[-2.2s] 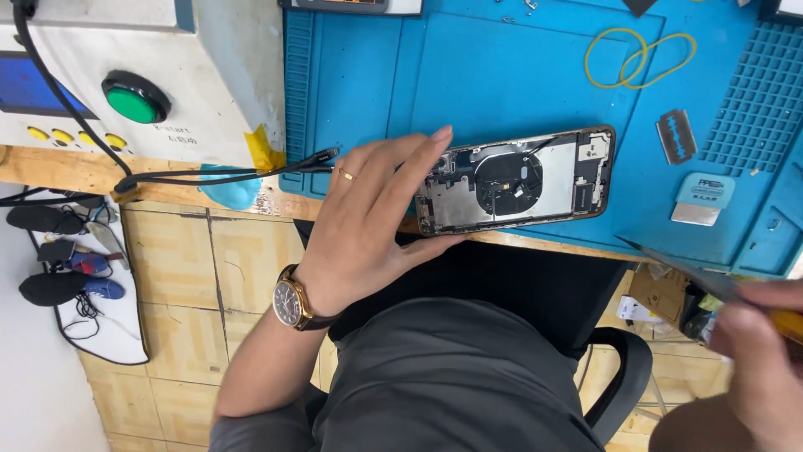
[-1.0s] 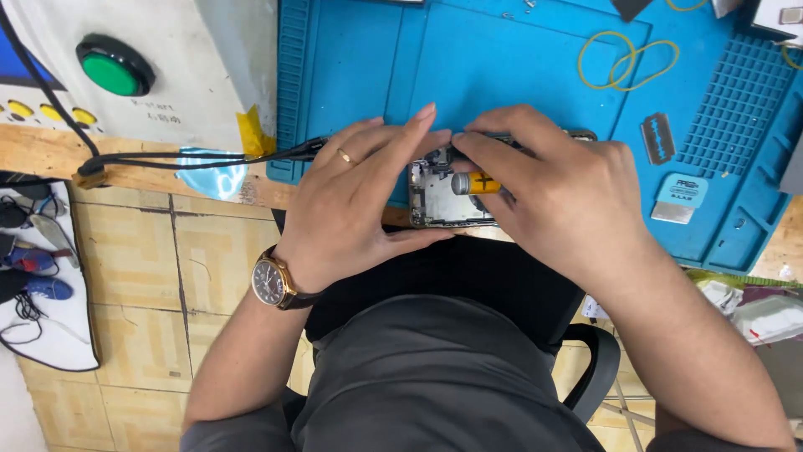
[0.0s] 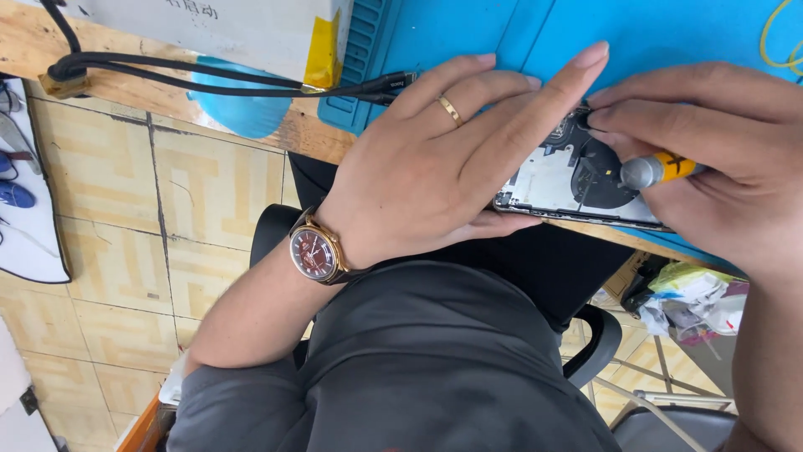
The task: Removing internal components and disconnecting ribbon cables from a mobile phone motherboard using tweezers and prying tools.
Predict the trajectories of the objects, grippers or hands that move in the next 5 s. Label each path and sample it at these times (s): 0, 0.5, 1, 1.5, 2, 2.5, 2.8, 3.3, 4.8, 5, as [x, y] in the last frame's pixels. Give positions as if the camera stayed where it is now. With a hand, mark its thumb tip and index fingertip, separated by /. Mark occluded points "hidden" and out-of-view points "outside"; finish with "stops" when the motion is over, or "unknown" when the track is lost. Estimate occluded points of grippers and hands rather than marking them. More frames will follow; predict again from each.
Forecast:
opened phone housing: [583, 176] [584, 174] [588, 173] [584, 170] [610, 174] [612, 174] [579, 180] [590, 174] [608, 163] [623, 160]
silver screwdriver with yellow band: [665, 168] [688, 162] [713, 140] [703, 161] [710, 104] [675, 126] [644, 164] [699, 149] [699, 114] [699, 103]
left hand: [568, 183]/[582, 78] [568, 179]/[577, 81] [566, 166]/[574, 86] [570, 182]/[571, 86] [589, 220]/[576, 82] [590, 240]/[578, 82] [597, 227]/[577, 83] [580, 213]/[572, 88] [566, 194]/[593, 128] [572, 196]/[599, 126]
right hand: [616, 139]/[596, 113] [624, 158]/[602, 117] [632, 141]/[607, 117] [617, 148]/[606, 123] [623, 100]/[627, 91] [607, 120]/[606, 100] [627, 141]/[604, 112] [617, 127]/[616, 116] [619, 122]/[618, 93] [641, 105]/[628, 91]

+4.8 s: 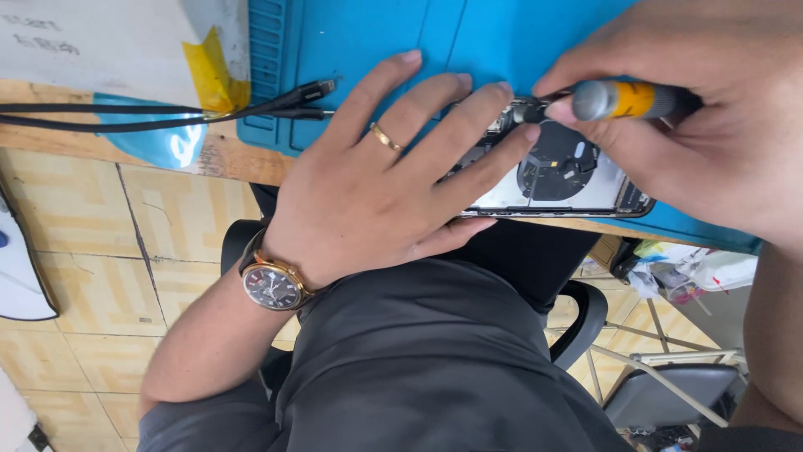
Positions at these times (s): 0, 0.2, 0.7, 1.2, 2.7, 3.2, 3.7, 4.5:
opened phone housing: [546, 161] [558, 157] [567, 159] [582, 160] [572, 171] [623, 122] [672, 121] [615, 128]
silver screwdriver with yellow band: [630, 100] [629, 89] [745, 69] outside hidden outside outside [791, 241]
left hand: [512, 194]/[523, 127] [513, 199]/[530, 124] [521, 206]/[535, 124] [532, 212]/[552, 118] [489, 212]/[540, 77] unknown
right hand: [550, 117]/[549, 84] [571, 97]/[557, 82] [643, 91]/[621, 82] [761, 104]/[715, 63] outside [754, 154]/[725, 164] outside outside

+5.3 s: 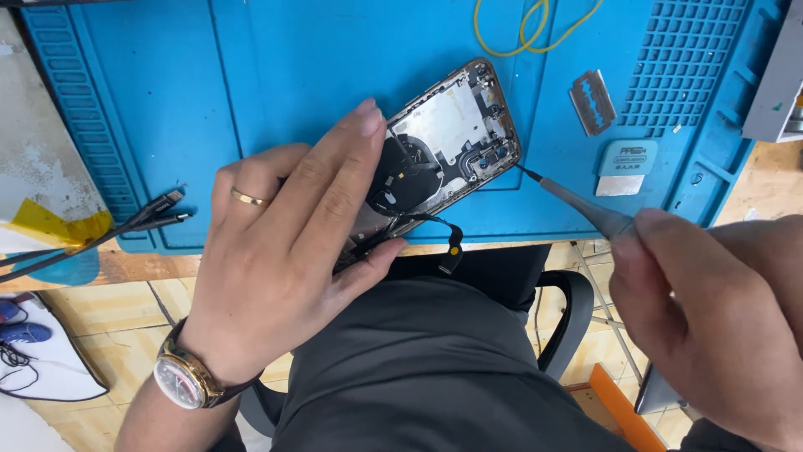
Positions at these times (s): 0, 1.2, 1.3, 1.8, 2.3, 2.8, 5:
opened phone housing: [417, 166] [458, 141] [472, 142] [437, 151] [430, 151] [442, 146] [384, 184]
silver screwdriver with yellow band: [609, 221] [631, 221] [627, 238] [664, 203] [664, 199] [605, 187] [712, 159]
left hand: [400, 225]/[373, 135] [475, 176]/[449, 160] [492, 175]/[472, 178] [424, 182]/[412, 187] [420, 184]/[411, 186] [429, 174]/[424, 186] [249, 372]/[289, 377]
right hand: [613, 248]/[634, 218] [666, 333]/[640, 242] [656, 334]/[650, 240] [618, 237]/[648, 170] [614, 233]/[637, 167] [600, 248]/[594, 149] [694, 212]/[734, 160]

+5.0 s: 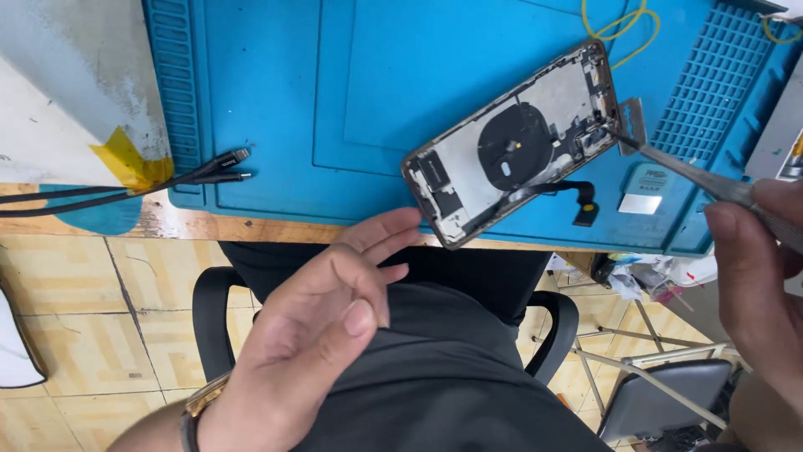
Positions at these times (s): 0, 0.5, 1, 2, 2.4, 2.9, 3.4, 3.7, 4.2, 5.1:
opened phone housing: [512, 144] [551, 151] [489, 246] [484, 249] [489, 251] [495, 239] [495, 234] [494, 236] [490, 231] [494, 148]
silver screwdriver with yellow band: [721, 187] [688, 226] [663, 255] [598, 266] [545, 263] [530, 240] [529, 232] [542, 251] [569, 264] [692, 223]
left hand: [366, 301]/[382, 319] [508, 252]/[503, 270] [475, 348]/[470, 351] [444, 352]/[440, 355] [450, 371]/[452, 374] [452, 369]/[449, 376] [453, 364]/[449, 368] [457, 360]/[455, 361] [442, 342]/[443, 345] [501, 168]/[487, 169]

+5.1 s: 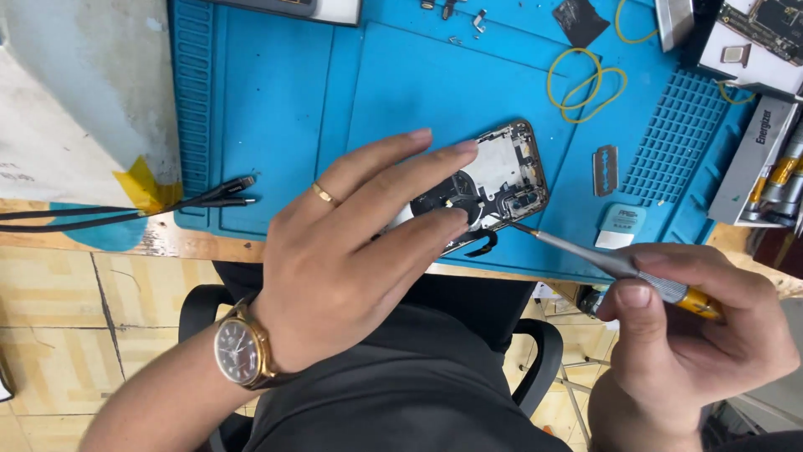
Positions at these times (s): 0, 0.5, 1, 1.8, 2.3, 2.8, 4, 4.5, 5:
opened phone housing: [467, 195] [469, 191] [438, 203] stops
silver screwdriver with yellow band: [634, 274] [617, 272] [627, 279] [712, 320] hidden hidden hidden hidden hidden
left hand: [462, 223]/[449, 225] [485, 212]/[470, 213] [344, 6]/[355, 53] [426, 129]/[399, 82] [409, 283]/[372, 191] [399, 284]/[365, 195] [343, 274]/[365, 221] [360, 264]/[369, 210] [361, 244]/[355, 192]
right hand: [629, 274]/[652, 264] [612, 271]/[634, 262] [617, 280]/[636, 270] [711, 313]/[690, 326] outside/[771, 294] outside outside outside [725, 315]/[725, 260]

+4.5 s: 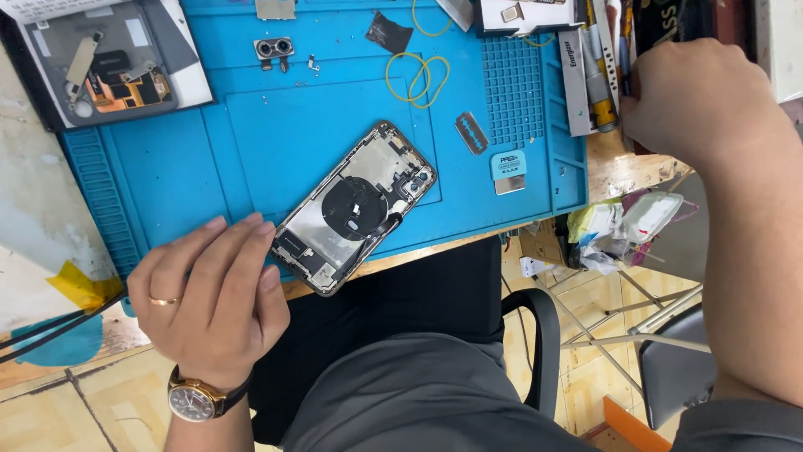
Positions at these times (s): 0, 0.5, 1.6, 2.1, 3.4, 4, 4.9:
opened phone housing: [355, 207] [355, 207] [349, 207] [353, 209] [357, 203] [348, 199] [315, 207]
dark blue screwdriver: hidden [614, 142] [503, 181] [498, 180] [440, 179] [433, 184] [304, 128]
left hand: [271, 267]/[271, 226] [272, 254]/[259, 219] [355, 280]/[296, 222] [334, 260]/[273, 225] [335, 253]/[294, 221] [330, 250]/[287, 207] [308, 258]/[249, 184]
right hand: [633, 99]/[657, 96] [607, 202]/[591, 161] [471, 195]/[475, 180] [458, 204]/[470, 183] [460, 212]/[432, 172] [454, 196]/[439, 179] [296, 140]/[253, 97]

